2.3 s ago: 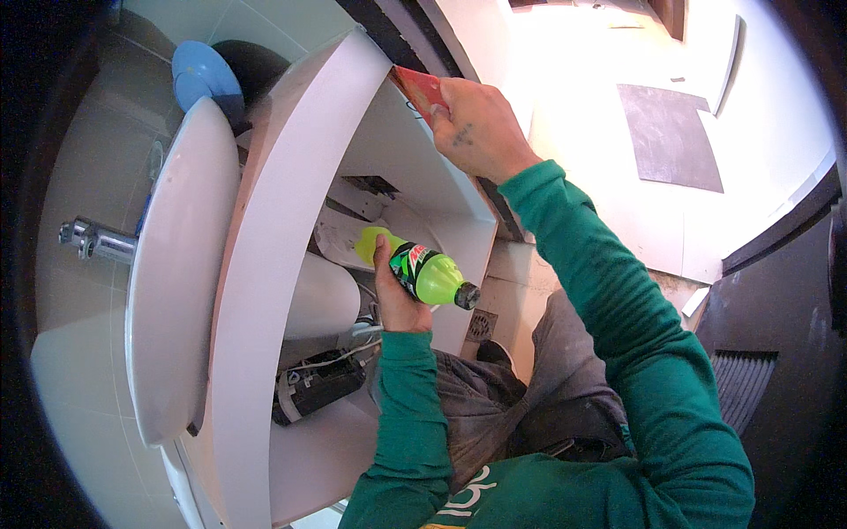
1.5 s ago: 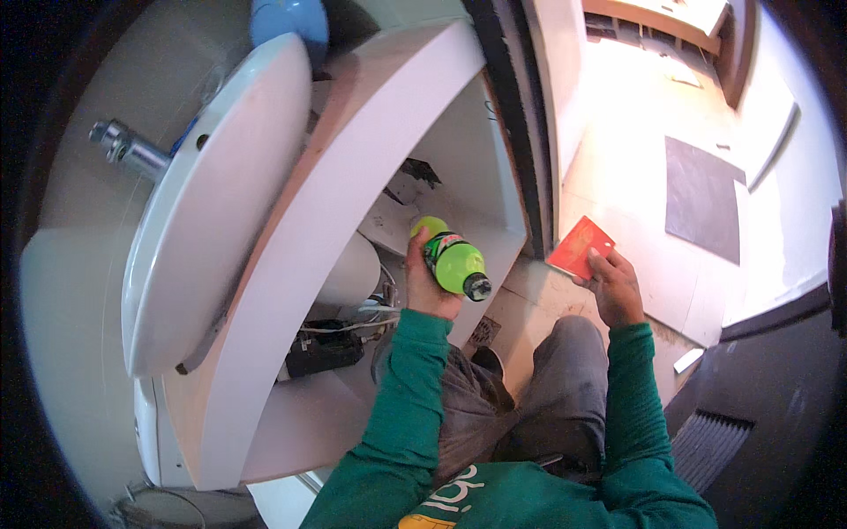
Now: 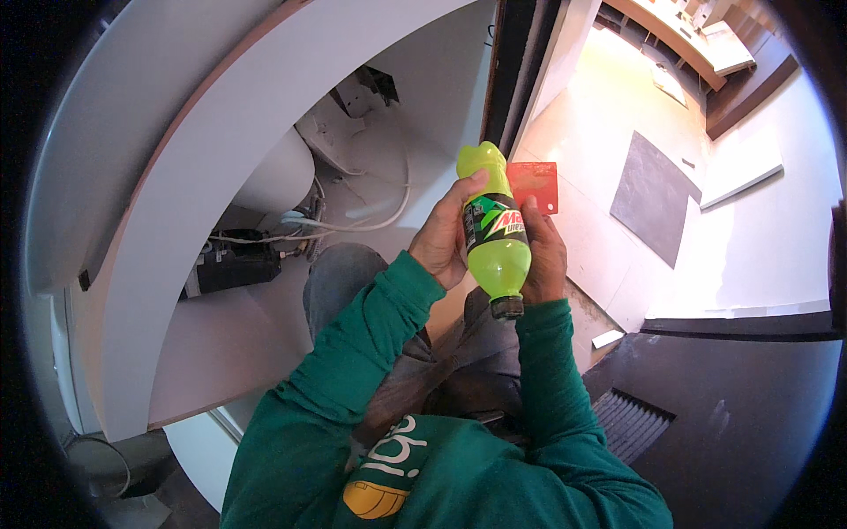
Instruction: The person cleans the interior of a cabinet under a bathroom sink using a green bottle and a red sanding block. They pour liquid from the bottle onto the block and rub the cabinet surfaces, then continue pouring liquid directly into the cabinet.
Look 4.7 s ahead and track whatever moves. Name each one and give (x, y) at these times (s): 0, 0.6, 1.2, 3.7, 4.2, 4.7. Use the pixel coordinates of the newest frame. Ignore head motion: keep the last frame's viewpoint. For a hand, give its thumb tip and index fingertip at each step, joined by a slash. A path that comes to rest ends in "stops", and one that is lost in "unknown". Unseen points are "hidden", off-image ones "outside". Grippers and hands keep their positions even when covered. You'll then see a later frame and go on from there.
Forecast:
green plastic soda bottle: (494, 227) (501, 237) (584, 217) (551, 221) (549, 222) (517, 205)
flat red sanding block: (532, 188) (458, 206) (376, 206) hidden hidden hidden
left hand: (478, 170)/(506, 186) (499, 190)/(510, 212) (373, 252)/(368, 216) unknown
right hand: (536, 201)/(522, 203) (560, 222)/(545, 253) (608, 202)/(577, 201) (544, 211)/(553, 218) (548, 208)/(551, 218) (524, 195)/(522, 200)

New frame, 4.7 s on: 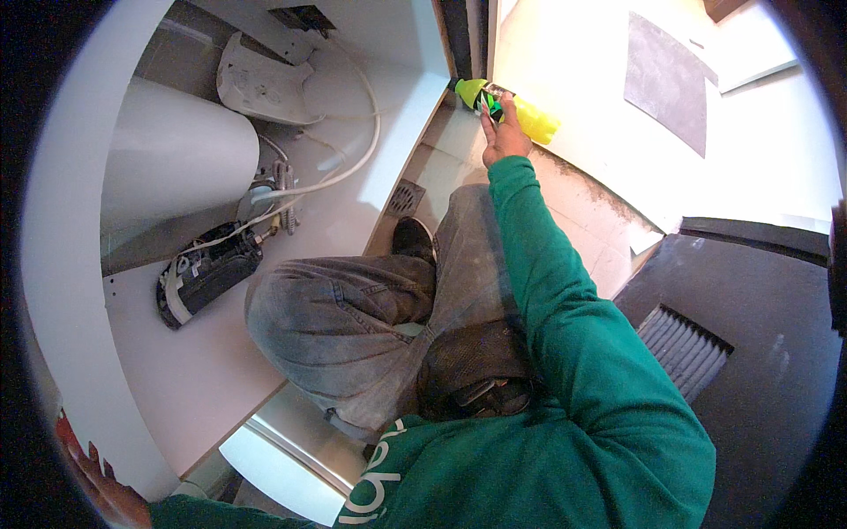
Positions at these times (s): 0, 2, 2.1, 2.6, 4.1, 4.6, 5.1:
green plastic soda bottle: (506, 108) (506, 103) (505, 105) (502, 109) (488, 126) (492, 124) (491, 144)
right hand: (510, 96)/(511, 102) (507, 95)/(509, 99) (505, 99)/(508, 102) (505, 106)/(507, 106) (496, 125)/(492, 122) (492, 128)/(495, 123) (494, 146)/(498, 140)

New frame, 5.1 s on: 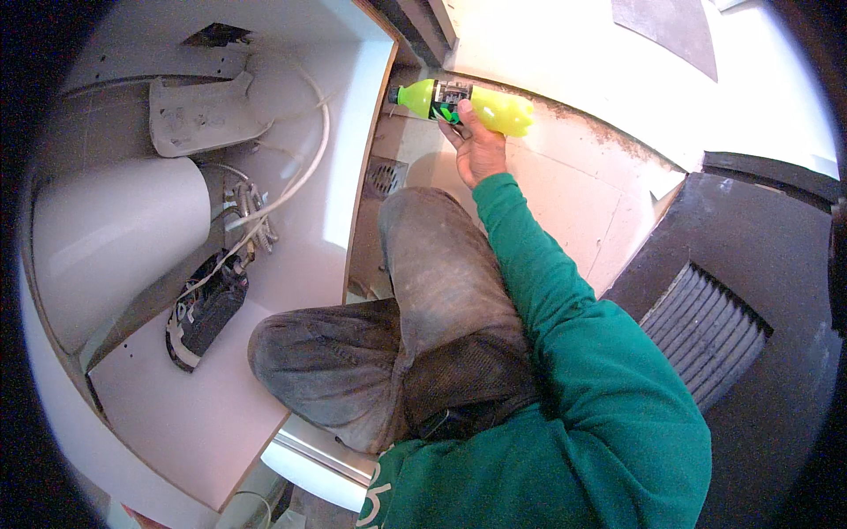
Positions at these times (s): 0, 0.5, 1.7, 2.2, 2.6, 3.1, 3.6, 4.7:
green plastic soda bottle: (462, 104) (459, 78) (501, 100) (549, 203) (538, 274) (577, 326) (569, 370) (430, 333)
flat red sanding block: hidden hidden (131, 477) outside (287, 477) (219, 487) (221, 480) (182, 502)
right hand: (465, 106)/(470, 97) (452, 88)/(464, 76) (521, 98)/(502, 97) (576, 201)/(550, 200) (560, 280)/(543, 265) (583, 352)/(568, 290) (591, 399)/(572, 363) (432, 333)/(431, 324)

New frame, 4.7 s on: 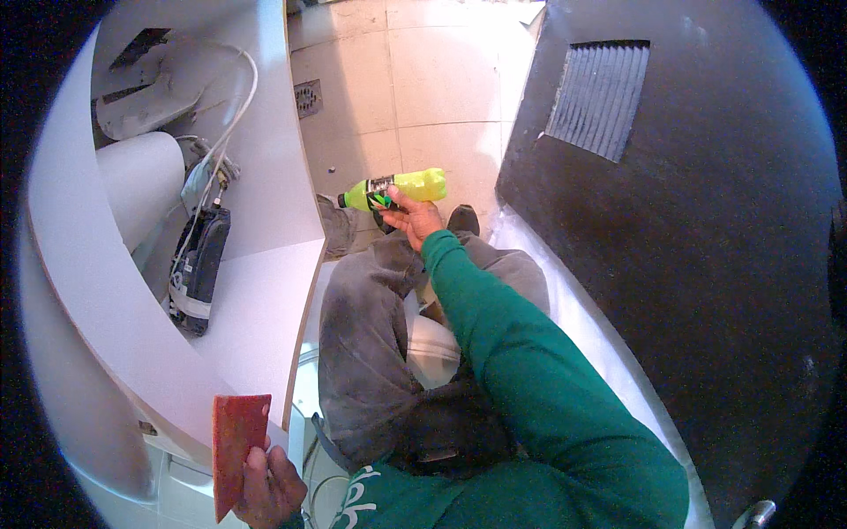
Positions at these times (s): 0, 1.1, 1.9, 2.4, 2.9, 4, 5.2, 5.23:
green plastic soda bottle: (393, 192) (333, 28) (331, 6) (340, 2) outside (334, 10) (332, 24) (334, 20)
flat red sanding block: (240, 452) (264, 435) (267, 434) (263, 430) (266, 432) (261, 431) (265, 441) (263, 443)
left hand: (256, 452)/(239, 441) (271, 455)/(258, 432) (267, 457)/(262, 430) (265, 452)/(262, 425) (269, 455)/(264, 426) (264, 456)/(262, 420) (259, 470)/(271, 463) (260, 471)/(272, 465)
right hand: (393, 189)/(391, 186) (328, 26)/(336, 23) (320, 7)/(330, 7) (323, 7)/(343, 3) (333, 1)/(350, 1) (328, 3)/(333, 11) (330, 21)/(330, 21) (330, 18)/(331, 19)

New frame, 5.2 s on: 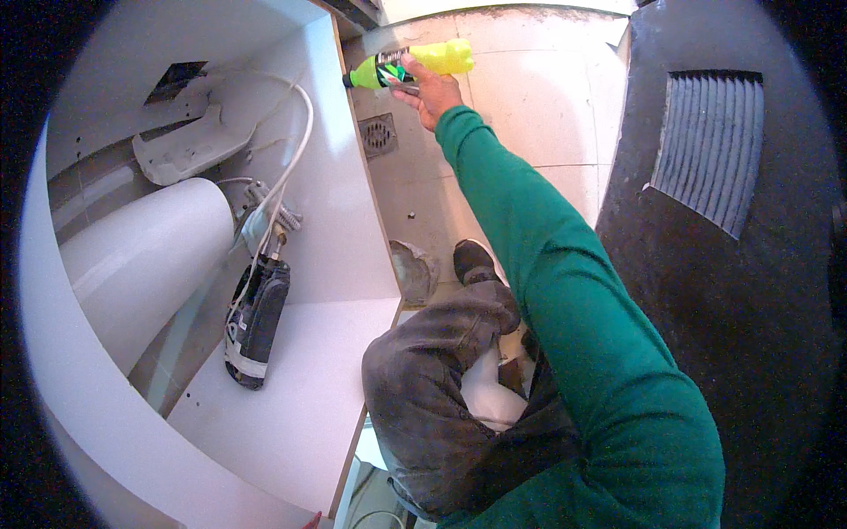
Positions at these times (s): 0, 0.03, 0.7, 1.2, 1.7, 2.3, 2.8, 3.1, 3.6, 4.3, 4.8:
green plastic soda bottle: (408, 65) (409, 60) (406, 64) (412, 73) (414, 105) (403, 65) (417, 116) (420, 129) (412, 92) (421, 118) (416, 131)
flat red sanding block: (312, 522) (310, 523) (307, 521) (305, 520) (307, 523) (307, 522) (300, 521) (302, 522) (295, 521) (292, 526) (289, 525)
left hand: outside outside outside outside/(309, 528) outside/(312, 525) outside outside outside/(306, 523) outside/(307, 523) outside outside
right hand: (405, 60)/(405, 62) (405, 57)/(405, 59) (401, 63)/(405, 63) (407, 71)/(411, 70) (412, 100)/(413, 96) (399, 62)/(401, 59) (413, 118)/(414, 113) (415, 129)/(417, 123) (408, 93)/(411, 91) (416, 118)/(417, 114) (414, 127)/(416, 122)

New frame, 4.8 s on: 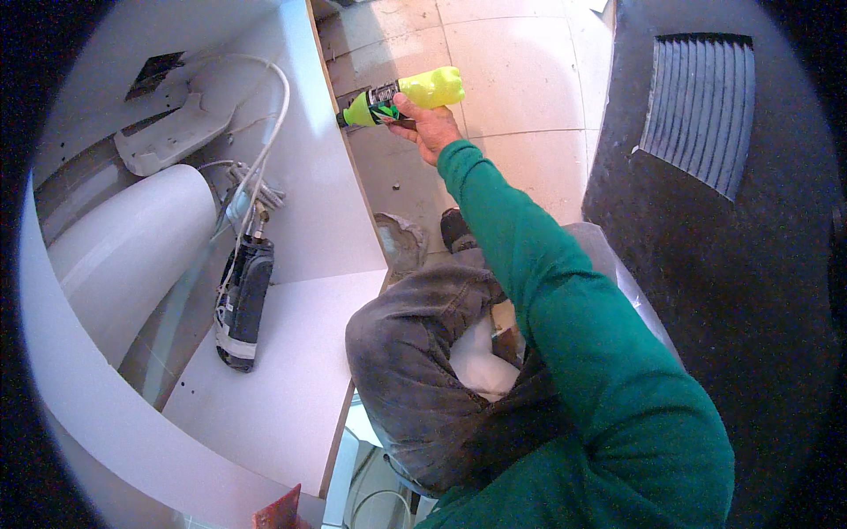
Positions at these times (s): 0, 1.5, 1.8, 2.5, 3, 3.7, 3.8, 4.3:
green plastic soda bottle: (400, 99) (411, 120) (412, 132) (423, 124) (408, 121) (413, 147) (408, 114) (412, 145)
flat red sanding block: (278, 510) (242, 512) (234, 509) (250, 514) (249, 512) (246, 512) stops
left hand: (291, 526)/(306, 523) (267, 520)/(260, 499) (243, 519)/(247, 496) outside/(269, 499) (266, 525)/(253, 495) (268, 526)/(259, 489) (271, 528)/(270, 505) (263, 528)/(263, 500)
right hand: (398, 95)/(400, 90) (405, 124)/(407, 120) (406, 133)/(408, 127) (404, 136)/(415, 126) (405, 118)/(405, 118) (409, 144)/(410, 140) (403, 118)/(405, 114) (410, 139)/(407, 139)

